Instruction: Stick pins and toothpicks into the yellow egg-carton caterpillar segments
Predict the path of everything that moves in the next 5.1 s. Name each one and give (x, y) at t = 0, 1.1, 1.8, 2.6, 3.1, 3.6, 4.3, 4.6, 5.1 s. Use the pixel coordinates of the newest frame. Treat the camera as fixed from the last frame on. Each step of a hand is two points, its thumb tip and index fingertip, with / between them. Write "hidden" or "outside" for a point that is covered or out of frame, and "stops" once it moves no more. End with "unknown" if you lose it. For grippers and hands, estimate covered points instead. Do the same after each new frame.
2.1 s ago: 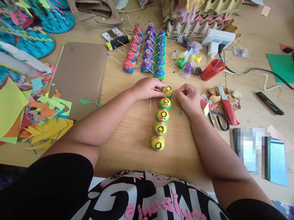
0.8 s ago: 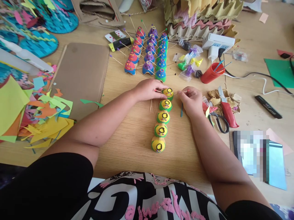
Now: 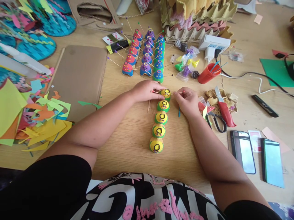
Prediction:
left hand: (165, 99)/(168, 92) (164, 99)/(168, 90) (159, 95)/(156, 92) (160, 92)/(158, 92) (161, 93)/(158, 92) (159, 80)/(154, 83) (143, 47)/(145, 46) (149, 103)/(146, 101) (149, 108)/(150, 108)
right hand: (173, 93)/(178, 97) (173, 95)/(175, 97) (173, 95)/(176, 96) (174, 95)/(174, 96) (172, 95)/(174, 97) (184, 87)/(181, 88) (210, 75)/(210, 75) (217, 70)/(206, 78) (199, 91)/(205, 88)

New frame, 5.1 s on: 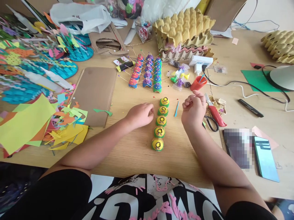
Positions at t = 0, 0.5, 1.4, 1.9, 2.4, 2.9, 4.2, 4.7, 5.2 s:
yellow and green egg-carton caterpillar: (161, 121) (162, 120) (167, 112) stops
plain wooden toothpick: hidden hidden hidden hidden hidden hidden (170, 98) (174, 104) (175, 103)
small light green paper piece: (198, 114) (198, 114) (203, 140) (205, 154) (205, 120) stops
left hand: (150, 113)/(152, 113) (154, 114)/(156, 112) (171, 115)/(177, 110) (195, 150)/(204, 153) (193, 113)/(194, 116) (151, 106)/(154, 106) (167, 99)/(166, 97) (172, 103)/(171, 99) (175, 102)/(174, 103)
right hand: (189, 97)/(193, 95) (174, 106)/(176, 103) (208, 78)/(216, 73) unknown

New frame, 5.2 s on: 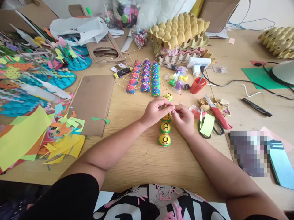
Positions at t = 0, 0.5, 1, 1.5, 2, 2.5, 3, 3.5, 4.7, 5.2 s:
left hand: (174, 106)/(173, 107) (174, 109)/(174, 105) (173, 109)/(172, 107) (173, 111)/(173, 108) (174, 111)/(174, 109) (173, 112)/(173, 111) (169, 105)/(170, 105) (168, 103)/(167, 104) (166, 100)/(165, 102) (164, 99)/(164, 100)
right hand: (171, 109)/(171, 112) (176, 109)/(174, 109) (181, 104)/(182, 102) (174, 110)/(172, 112) (175, 110)/(173, 113) (174, 111)/(173, 113) (177, 107)/(176, 111) (176, 113)/(175, 119) (182, 106)/(183, 112) (181, 111)/(184, 109)

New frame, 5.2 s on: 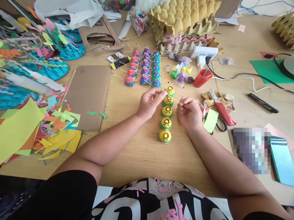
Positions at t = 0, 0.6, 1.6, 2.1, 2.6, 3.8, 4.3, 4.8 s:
left hand: (166, 92)/(165, 94) (169, 95)/(169, 97) (172, 98)/(171, 97) (173, 101)/(173, 98) (173, 102)/(172, 97) (172, 98)/(172, 97) stops
right hand: (183, 106)/(187, 104) (177, 101)/(178, 104) (179, 100)/(179, 104) (180, 100)/(179, 103) (179, 101)/(177, 104) stops

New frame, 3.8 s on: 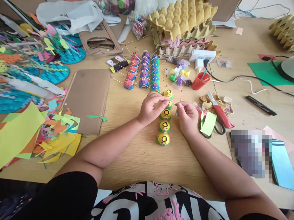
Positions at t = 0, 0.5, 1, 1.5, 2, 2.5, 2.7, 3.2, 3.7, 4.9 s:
left hand: (169, 102)/(170, 101) (169, 103)/(168, 102) (168, 102)/(169, 102) (167, 101)/(167, 103) (167, 101)/(167, 103) (168, 101)/(168, 102) (166, 99)/(167, 102) (168, 101)/(166, 103) (171, 105)/(170, 100) (167, 102)/(165, 105)

